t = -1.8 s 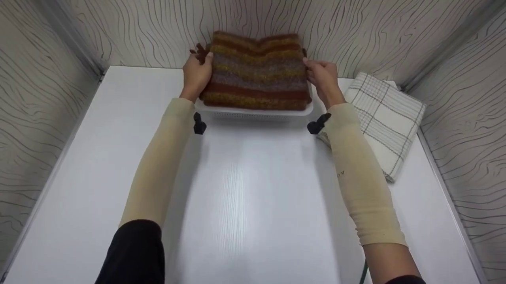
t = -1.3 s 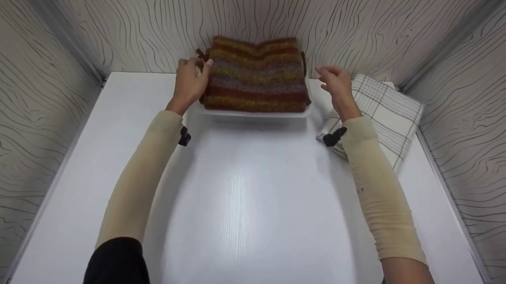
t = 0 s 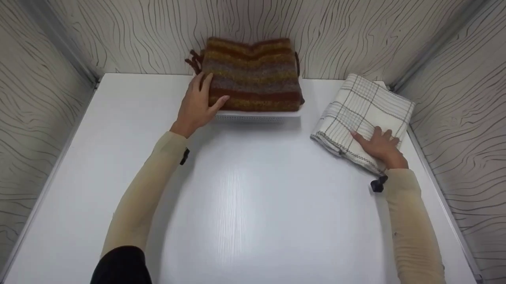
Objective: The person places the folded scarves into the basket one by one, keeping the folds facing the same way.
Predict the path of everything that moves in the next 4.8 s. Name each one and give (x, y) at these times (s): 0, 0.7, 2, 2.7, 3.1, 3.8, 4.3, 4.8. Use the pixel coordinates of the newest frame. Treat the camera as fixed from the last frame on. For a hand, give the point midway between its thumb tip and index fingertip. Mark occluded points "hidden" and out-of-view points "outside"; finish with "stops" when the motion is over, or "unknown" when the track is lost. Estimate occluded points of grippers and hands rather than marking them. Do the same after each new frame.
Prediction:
white plaid folded scarf: (364, 122) (365, 123) (351, 137) (350, 138) (350, 137) (346, 144) (336, 149) (334, 149)
right hand: (372, 136) (371, 137) (363, 152) (384, 133) (382, 137) (380, 148) (371, 159) (383, 150)

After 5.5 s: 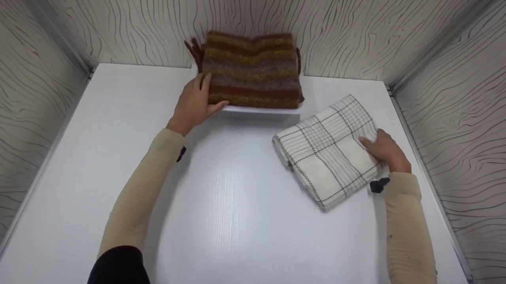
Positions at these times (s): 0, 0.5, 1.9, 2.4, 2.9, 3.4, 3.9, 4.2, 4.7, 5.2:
white plaid folded scarf: (330, 150) (323, 151) (297, 162) (299, 162) (299, 161) (284, 162) stops
left hand: (226, 94) (225, 95) (225, 95) (228, 104) (237, 149) (238, 163) (237, 161) stops
right hand: (376, 139) (374, 144) (346, 164) (352, 156) (348, 160) (332, 166) (330, 166) (332, 168) (342, 154) (338, 152)

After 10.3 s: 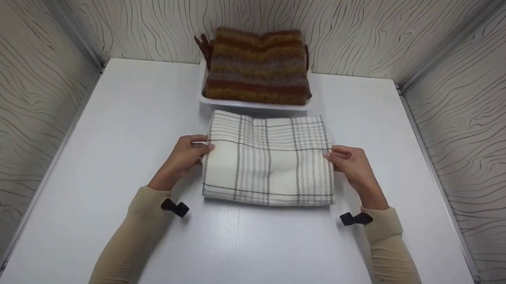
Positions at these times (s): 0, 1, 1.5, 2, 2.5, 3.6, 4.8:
left hand: (220, 149) (216, 145) (216, 144) (215, 143) (215, 144) (214, 143) (211, 142)

